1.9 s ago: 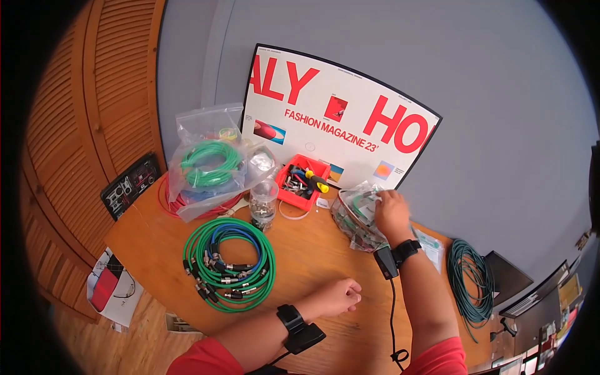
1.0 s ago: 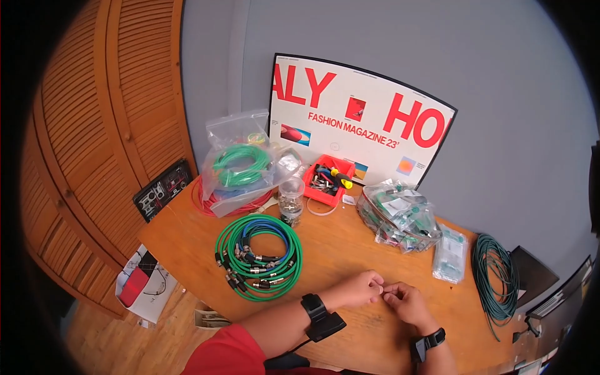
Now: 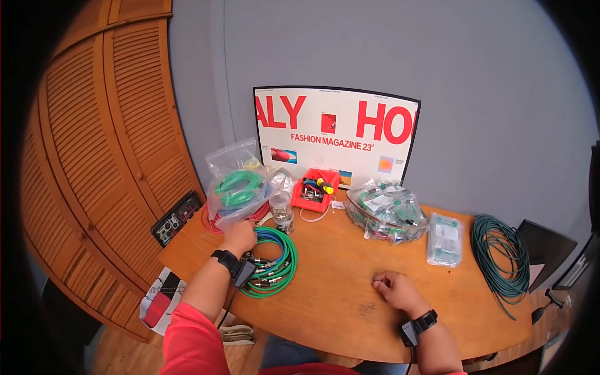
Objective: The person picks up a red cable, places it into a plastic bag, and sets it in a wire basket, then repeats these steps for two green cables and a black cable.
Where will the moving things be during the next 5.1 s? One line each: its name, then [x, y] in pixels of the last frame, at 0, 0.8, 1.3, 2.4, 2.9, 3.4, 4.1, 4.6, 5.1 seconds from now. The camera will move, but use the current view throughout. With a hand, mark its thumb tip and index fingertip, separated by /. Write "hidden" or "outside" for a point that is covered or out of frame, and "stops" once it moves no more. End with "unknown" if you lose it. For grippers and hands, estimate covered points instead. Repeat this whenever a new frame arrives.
short green cable with metal connectors: hidden [350, 231] [411, 234] [345, 278] [403, 265] [353, 252] [384, 273] [376, 274] [372, 273]
left hand: [255, 233]/[253, 228] [322, 227]/[322, 223] [359, 236]/[358, 235] [335, 231]/[331, 212] [366, 273]/[378, 284] [354, 246]/[356, 233] [379, 274]/[380, 290] [380, 278]/[380, 287] [376, 267]/[371, 266]
right hand: [377, 285]/[379, 282] [371, 287]/[377, 264] [432, 249]/[423, 253] [370, 308]/[373, 303] [437, 248]/[448, 249] [364, 302]/[369, 300] [390, 271]/[391, 267] [388, 270]/[378, 278] [373, 283]/[373, 283]

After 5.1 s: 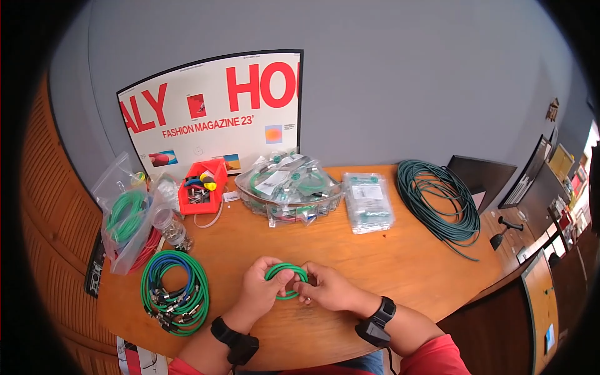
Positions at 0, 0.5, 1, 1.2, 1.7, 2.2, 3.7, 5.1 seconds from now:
short green cable with metal connectors: [286, 279] [294, 276] [302, 270] [296, 276] [299, 286] [294, 284] [287, 293] [287, 293]
clear plastic bag with white label: hidden hidden hidden hidden [366, 200] [367, 201] [272, 249] [293, 271]
left hand: [289, 269]/[284, 267] [285, 271]/[285, 265] [296, 284]/[298, 275] [292, 277]/[292, 271] [292, 284]/[292, 277] [284, 279]/[280, 269] [267, 264]/[274, 251] [289, 286]/[294, 269]
right hand: [296, 285]/[296, 283] [304, 276]/[300, 265] [310, 262]/[307, 256] [306, 265]/[303, 258] [375, 226]/[380, 211] [384, 220]/[385, 217] [309, 278]/[302, 271] [306, 271]/[307, 262]

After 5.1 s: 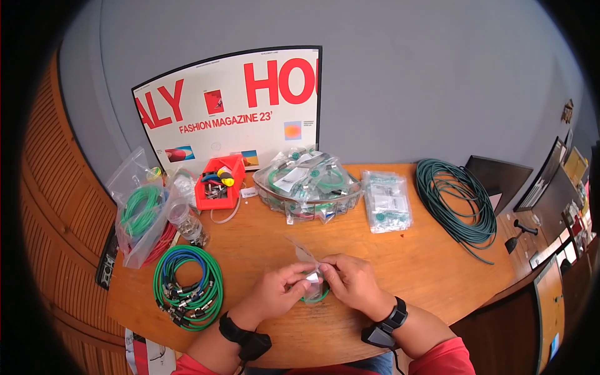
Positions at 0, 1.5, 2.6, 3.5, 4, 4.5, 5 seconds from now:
short green cable with metal connectors: [314, 292] [314, 292] [314, 292] [314, 292] [322, 266] stops
clear plastic bag with white label: [310, 269] [317, 265] [309, 265] [299, 255] [291, 252] [300, 257] [300, 257]
left hand: [305, 284]/[311, 267] [294, 264]/[305, 262] [283, 255]/[294, 253] [278, 252]/[285, 252] [272, 247]/[276, 246] [281, 252]/[284, 251] [284, 253]/[288, 252]
right hand: [323, 269]/[325, 260] [329, 273]/[324, 263] [316, 288]/[315, 272] [323, 286]/[326, 270] [336, 257]/[345, 251] [333, 254]/[337, 254] [333, 253]/[336, 254]

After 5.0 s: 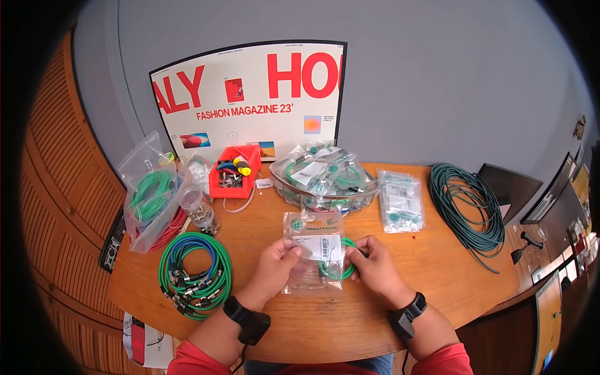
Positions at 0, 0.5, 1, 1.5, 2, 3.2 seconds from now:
short green cable with metal connectors: [337, 260] [323, 265] [315, 261] [312, 263] [302, 265] [305, 274]
right hand: [348, 249]/[350, 251] [337, 261]/[336, 255] [336, 261]/[338, 256] [338, 261]/[336, 257] [334, 275]/[330, 261] [330, 266]/[325, 266]

